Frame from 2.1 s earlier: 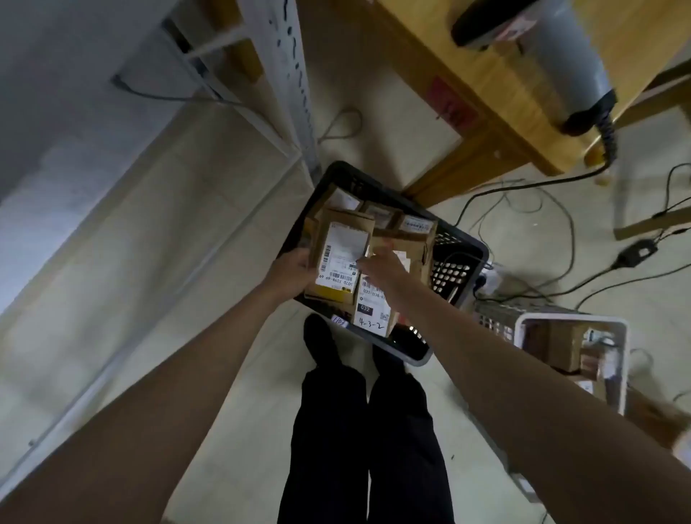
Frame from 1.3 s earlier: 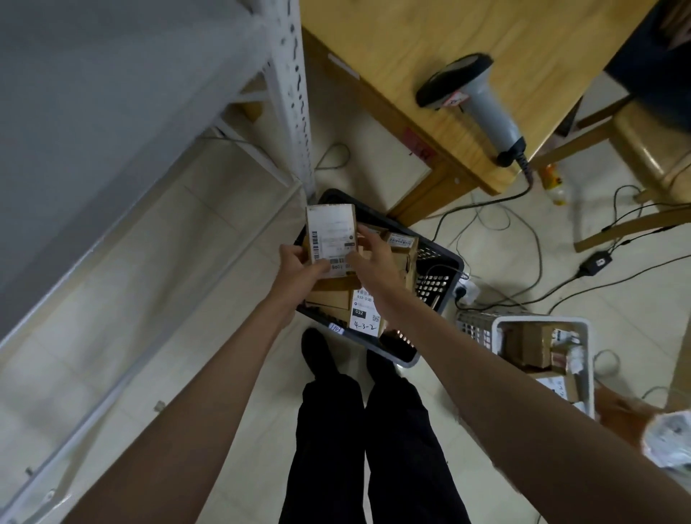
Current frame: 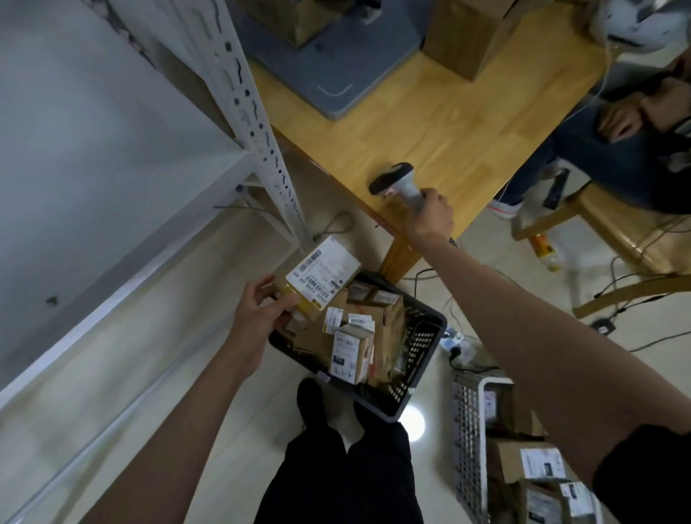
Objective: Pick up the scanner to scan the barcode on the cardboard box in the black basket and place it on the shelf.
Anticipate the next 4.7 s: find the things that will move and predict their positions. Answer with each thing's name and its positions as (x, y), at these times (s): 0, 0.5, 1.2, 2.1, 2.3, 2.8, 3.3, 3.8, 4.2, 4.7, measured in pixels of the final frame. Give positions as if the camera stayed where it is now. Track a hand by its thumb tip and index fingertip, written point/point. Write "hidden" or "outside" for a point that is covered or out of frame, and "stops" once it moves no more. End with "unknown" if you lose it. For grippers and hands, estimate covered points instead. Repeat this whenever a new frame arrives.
small yellow-edged box with white label: (320, 277) (341, 284) (281, 329) (210, 359) (209, 356) (169, 336) outside outside outside outside
gray and black barcode scanner: (403, 188) (435, 187) (334, 238) (283, 363) (282, 365) (197, 342) outside outside outside outside
left hand: (295, 298)/(278, 276) (317, 304)/(296, 293) (234, 370)/(215, 349) (160, 403)/(134, 372) (161, 400)/(132, 367) (85, 403)/(56, 367) outside outside outside outside
right hand: (415, 213)/(426, 190) (441, 228)/(450, 212) (376, 278)/(355, 259) (323, 385)/(298, 363) (323, 386)/(284, 359) (278, 358)/(230, 366) outside outside outside outside

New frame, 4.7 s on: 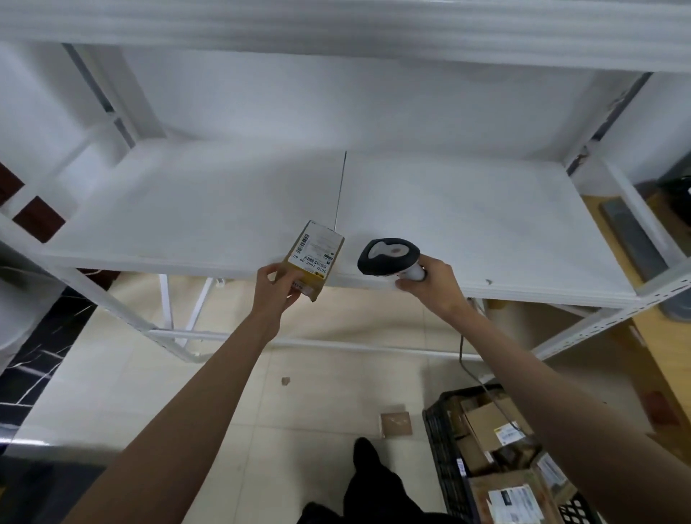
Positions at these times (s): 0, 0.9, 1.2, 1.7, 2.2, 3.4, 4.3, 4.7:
small yellow-edged box with white label: (313, 258) (323, 230) stops
gray and black barcode scanner: (393, 260) (422, 241) (455, 281) (589, 384) outside (531, 434) (651, 440) outside
flat brown box with small label: (499, 425) (499, 425) (499, 425) (499, 425) (499, 425) (497, 419) (576, 408) (624, 366)
left hand: (301, 272)/(285, 265) (316, 249)/(297, 253) (362, 269)/(354, 270) (491, 344)/(484, 341) (597, 413)/(597, 411) (514, 417)/(503, 410) (571, 394)/(576, 380) (617, 361)/(622, 341)
right hand: (400, 284)/(401, 271) (425, 263)/(428, 254) (457, 308)/(462, 299) (584, 413)/(590, 402) (688, 490)/outside (516, 436)/(516, 437) (626, 444)/(626, 440) outside

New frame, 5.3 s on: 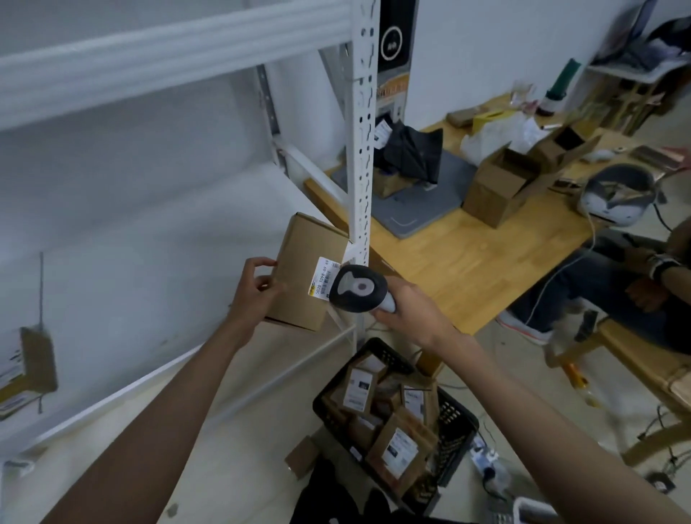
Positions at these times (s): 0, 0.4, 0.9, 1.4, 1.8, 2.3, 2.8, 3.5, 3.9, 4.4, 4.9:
gray and black barcode scanner: (362, 290) (351, 289) (330, 272) (225, 286) (190, 292) (194, 283) (196, 290) (330, 301) (442, 391) (461, 446) (458, 457)
flat brown box with small label: (307, 271) (289, 268) (268, 262) (153, 300) (110, 330) (117, 329) (97, 330) (79, 333) stops
left hand: (285, 282)/(274, 263) (266, 281)/(253, 260) (246, 275)/(232, 254) (129, 318)/(106, 298) (84, 346)/(64, 336) (106, 346)/(75, 336) (142, 350)/(132, 323) (279, 296)/(287, 290) (384, 384)/(389, 382) (394, 429)/(395, 426) (402, 435)/(416, 412)
right hand: (371, 311)/(370, 296) (364, 308)/(361, 290) (340, 293)/(338, 277) (239, 306)/(234, 291) (202, 312)/(201, 300) (200, 303)/(203, 295) (201, 311)/(204, 303) (327, 323)/(330, 317) (427, 402)/(433, 397) (448, 451)/(454, 451) (444, 459)/(449, 462)

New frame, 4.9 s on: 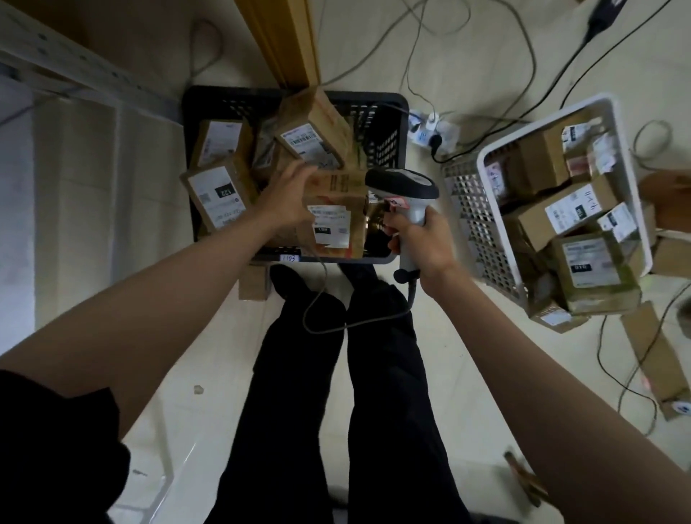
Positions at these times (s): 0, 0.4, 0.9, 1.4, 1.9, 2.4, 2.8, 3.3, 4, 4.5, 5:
gray and black barcode scanner: (405, 198) (412, 210) (413, 164) hidden hidden hidden hidden hidden hidden hidden hidden
taped brown box with red print: (333, 214) (334, 215) (309, 148) outside outside hidden hidden hidden outside outside outside
left hand: (318, 217)/(316, 168) (326, 210)/(327, 170) (285, 169)/(259, 95) outside outside unknown
right hand: (388, 217)/(395, 213) (396, 229)/(402, 229) (387, 208)/(397, 199) unknown

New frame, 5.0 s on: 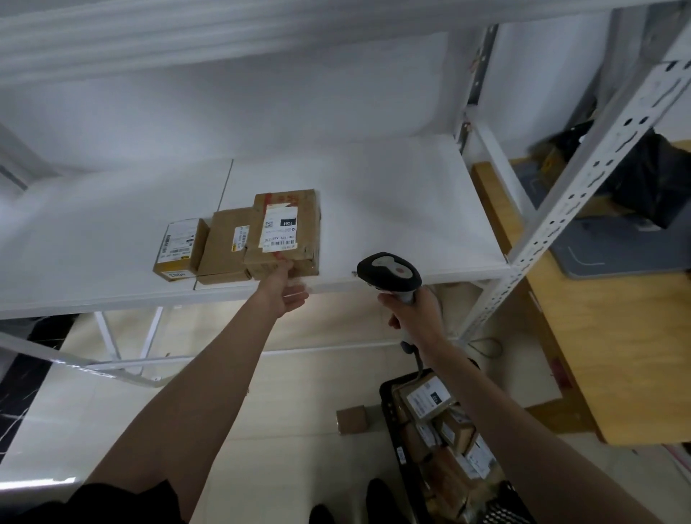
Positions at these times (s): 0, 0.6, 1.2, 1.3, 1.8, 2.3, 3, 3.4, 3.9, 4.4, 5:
gray and black barcode scanner: (391, 277) (488, 413) (516, 477) (508, 468) (509, 477) (527, 497) (510, 493) (465, 427) (337, 334) (356, 290) (380, 292)
brown box marked 4-3-11: (479, 457) (479, 457) (479, 457) (479, 457) (479, 457) (491, 449) (446, 454) (403, 408) (276, 342) (281, 317) (293, 310)
left hand: (296, 262)/(298, 276) (394, 365)/(390, 369) (437, 430)/(432, 427) (435, 427)/(433, 424) (462, 441)/(455, 434) (510, 453)/(490, 423) (461, 452)/(427, 426) (386, 394)/(383, 399) (199, 344)/(235, 355) (237, 389)/(192, 285) (259, 378)/(235, 288)
right hand: (384, 297)/(388, 293) (470, 423)/(468, 425) (497, 477)/(501, 480) (490, 471)/(494, 473) (492, 474)/(494, 477) (506, 493)/(507, 496) (486, 493)/(491, 492) (442, 443)/(444, 445) (312, 346)/(315, 338) (330, 300)/(325, 301) (358, 326)/(365, 314)

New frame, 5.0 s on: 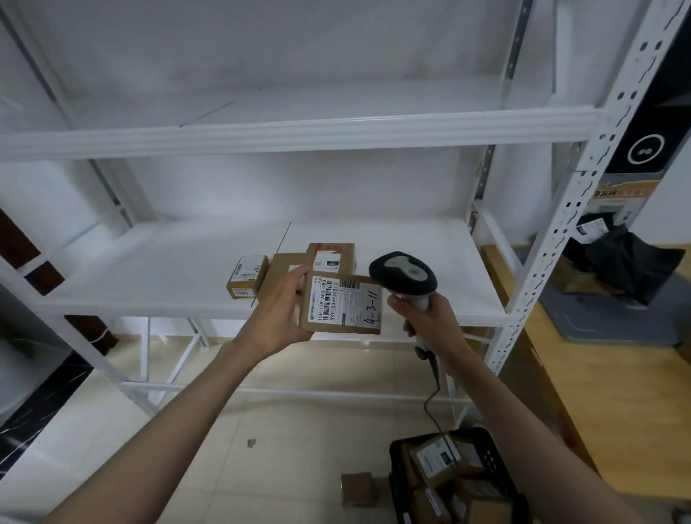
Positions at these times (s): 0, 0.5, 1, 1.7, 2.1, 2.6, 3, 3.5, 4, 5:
small yellow-edged box with white label: (247, 276) (247, 276) (247, 276) (247, 276) (247, 276) (247, 276) (247, 276) (219, 261) (185, 263) hidden
gray and black barcode scanner: (406, 281) (335, 309) (343, 297) (406, 267) (402, 257) (397, 263) (373, 261) (360, 260) (369, 267) outside
flat brown box with small label: (281, 272) (281, 272) (281, 272) (281, 272) (281, 272) (281, 272) (281, 272) (251, 265) (217, 264) hidden
taped brown box with red print: (329, 259) (329, 259) (329, 259) (329, 259) (329, 259) (329, 259) (329, 259) (288, 259) (255, 256) hidden
brown box marked 4-3-11: (342, 303) (296, 289) (305, 282) (366, 262) (374, 246) (364, 251) (342, 249) (326, 252) (297, 250) hidden
left hand: (319, 335)/(317, 268) (273, 314)/(285, 255) (280, 308)/(293, 249) (369, 287)/(335, 249) (388, 275)/(350, 254) (359, 283)/(349, 259) (357, 286)/(352, 257) (340, 284)/(339, 257) (302, 276)/(303, 250) (468, 470)/(480, 450)
right hand: (391, 300)/(395, 297) (344, 329)/(341, 295) (352, 316)/(350, 287) (394, 282)/(397, 277) (389, 266)/(390, 265) (385, 268)/(386, 268) (361, 267)/(361, 267) (347, 266)/(348, 265) (356, 276)/(356, 275) (533, 516)/(530, 519)

